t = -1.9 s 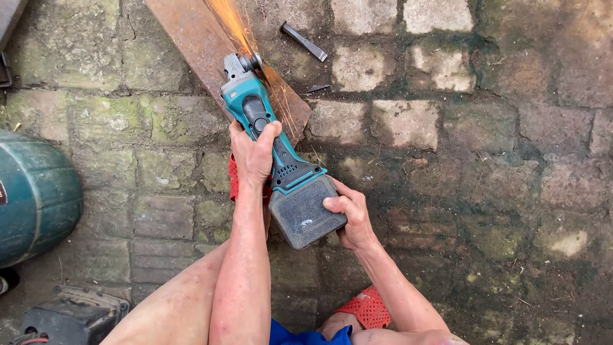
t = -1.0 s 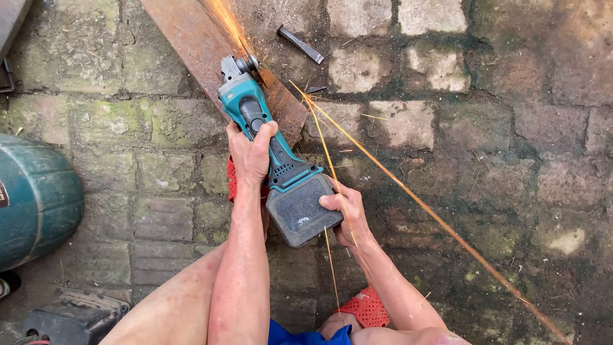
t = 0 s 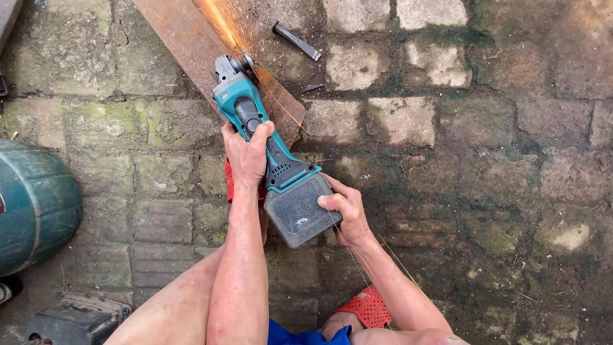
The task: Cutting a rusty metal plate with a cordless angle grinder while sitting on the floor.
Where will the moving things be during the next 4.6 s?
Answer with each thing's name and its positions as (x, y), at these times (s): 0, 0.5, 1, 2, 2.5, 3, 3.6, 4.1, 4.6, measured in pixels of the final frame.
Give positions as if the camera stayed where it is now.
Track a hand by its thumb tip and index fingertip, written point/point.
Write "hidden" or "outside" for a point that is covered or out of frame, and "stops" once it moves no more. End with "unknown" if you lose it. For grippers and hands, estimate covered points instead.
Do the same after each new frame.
left hand: (275, 124)/(248, 120) (273, 121)/(262, 129) (272, 120)/(264, 131) (271, 119)/(260, 128) (269, 120)/(262, 128) (266, 120)/(258, 127) (263, 117)/(250, 120) (264, 117)/(248, 122) (256, 122)/(246, 127)
right hand: (320, 203)/(313, 174) (318, 198)/(310, 169) (317, 198)/(309, 168) (314, 197)/(308, 168) (314, 199)/(307, 168) (310, 201)/(304, 169) (311, 200)/(306, 167) (312, 197)/(306, 166) (307, 211)/(306, 169)

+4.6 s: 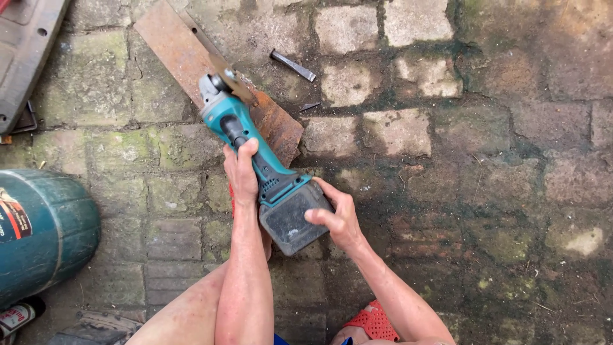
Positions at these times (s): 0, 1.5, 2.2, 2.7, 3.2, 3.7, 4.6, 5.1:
teal cordless angle grinder: (263, 168) (238, 127) (243, 148) (248, 147) (249, 145) (250, 143) (254, 139) (253, 148)
left hand: (256, 139)/(248, 145) (220, 105)/(246, 100) (234, 127)/(237, 138) (239, 124)/(238, 135) (242, 118)/(239, 132) (243, 119)/(239, 132) (251, 113)/(248, 129) (254, 116)/(252, 131)
right hand: (304, 219)/(304, 181) (306, 221)/(298, 168) (281, 210)/(280, 179) (288, 199)/(284, 175) (290, 194)/(285, 172) (289, 192)/(284, 170) (291, 190)/(286, 169) (294, 197)/(288, 177)

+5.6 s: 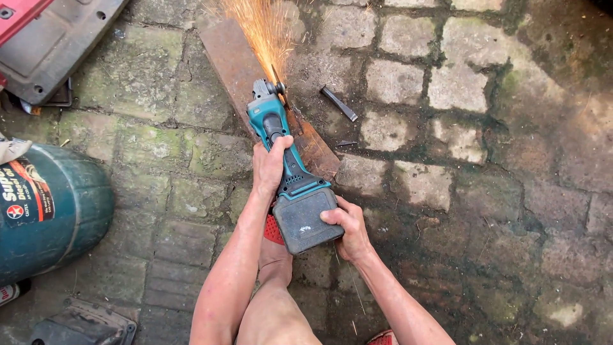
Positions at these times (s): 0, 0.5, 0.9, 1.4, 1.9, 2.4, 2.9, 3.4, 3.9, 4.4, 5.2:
teal cordless angle grinder: (289, 164) (292, 162) (291, 161) (292, 159) (289, 159) (288, 158) (281, 153) (369, 116) (466, 109) (396, 127) (402, 123)
left hand: (296, 138)/(287, 150) (297, 137)/(286, 147) (295, 136)/(285, 145) (295, 135)/(286, 145) (294, 133)/(283, 144) (294, 134)/(285, 144) (280, 135)/(279, 133) (278, 130)/(268, 123) (292, 169)/(276, 159) (295, 169)/(282, 161) (339, 185)/(290, 145)
right hand: (323, 218)/(316, 200) (325, 217)/(319, 200) (324, 216)/(316, 196) (323, 213)/(317, 192) (322, 211)/(316, 189) (321, 211)/(314, 189) (318, 227)/(314, 185) (385, 212)/(386, 161) (464, 217)/(464, 186) (410, 225)/(412, 183) (413, 217)/(415, 176)

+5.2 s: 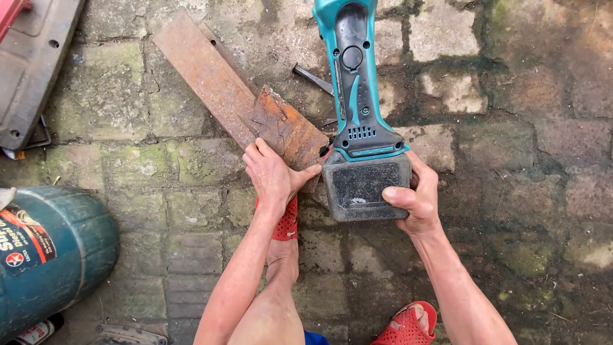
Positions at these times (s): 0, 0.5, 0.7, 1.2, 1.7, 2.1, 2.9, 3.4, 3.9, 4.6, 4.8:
teal cordless angle grinder: (356, 94) (314, 115) (292, 123) (251, 159) (258, 160) (257, 158) stops
short rusty metal plate: (288, 133) (275, 133) (265, 131) (291, 135) stops
left hand: (319, 169)/(260, 138) (281, 166)/(255, 140) (278, 164)/(256, 139) (229, 136)/(257, 129) (238, 135)/(259, 134) (241, 132)/(256, 134) (241, 127)/(254, 130) (245, 130)/(254, 132) (245, 128)/(255, 132) stops
right hand: (384, 194)/(384, 148) (351, 208)/(351, 159) (333, 210)/(331, 162) (298, 229)/(292, 186) (300, 216)/(294, 191) (297, 211)/(292, 190) (294, 207)/(291, 187) (297, 204)/(293, 185) stops

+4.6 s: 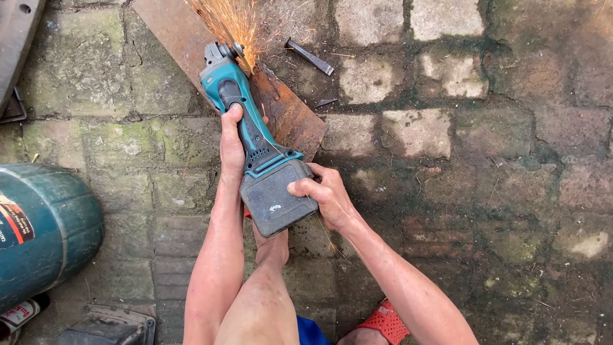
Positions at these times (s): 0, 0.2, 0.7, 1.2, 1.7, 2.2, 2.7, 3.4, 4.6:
teal cordless angle grinder: (249, 135) (250, 136) (254, 135) (252, 134) (254, 132) (254, 132) (255, 132) (315, 90) (422, 55)
left hand: (236, 103)/(248, 112) (238, 104)/(250, 112) (242, 106)/(257, 117) (242, 105)/(257, 119) (242, 102)/(257, 117) (243, 103)/(259, 119) (243, 105)/(260, 120) (286, 155)/(259, 112) (302, 163)/(270, 128)
right hand: (291, 191)/(289, 173) (290, 192)/(289, 174) (293, 190)/(291, 172) (292, 188)/(291, 173) (297, 183)/(295, 172) (296, 184)/(294, 171) (297, 185)/(294, 169) (353, 186)/(350, 133) (442, 175)/(440, 138)

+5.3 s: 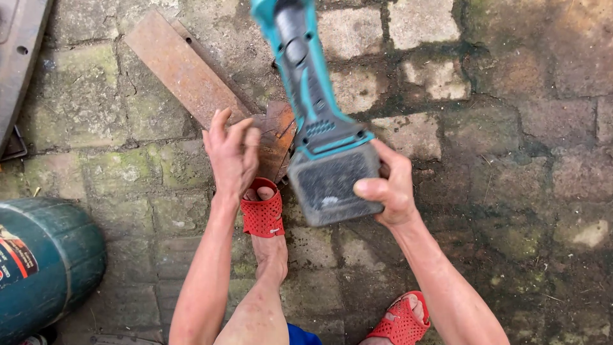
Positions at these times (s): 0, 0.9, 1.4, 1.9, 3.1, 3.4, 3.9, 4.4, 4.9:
teal cordless angle grinder: (307, 91) (286, 171) (294, 177) (294, 172) (292, 173) (293, 174) (293, 174) (296, 172) (297, 170)
left hand: (255, 128)/(253, 120) (285, 161)/(281, 156) (297, 167)/(294, 171) (271, 149)/(274, 155) (267, 151)/(278, 156) (268, 151)/(278, 155) (273, 146)/(277, 151) (274, 150)/(282, 154) (275, 146)/(284, 149)
right hand: (350, 188)/(341, 142) (344, 223)/(336, 189) (356, 229)/(339, 195) (359, 212)/(348, 183) (357, 218)/(348, 186) (355, 218)/(346, 188) (349, 220)/(346, 188) (353, 219)/(349, 188) (355, 217)/(352, 188)

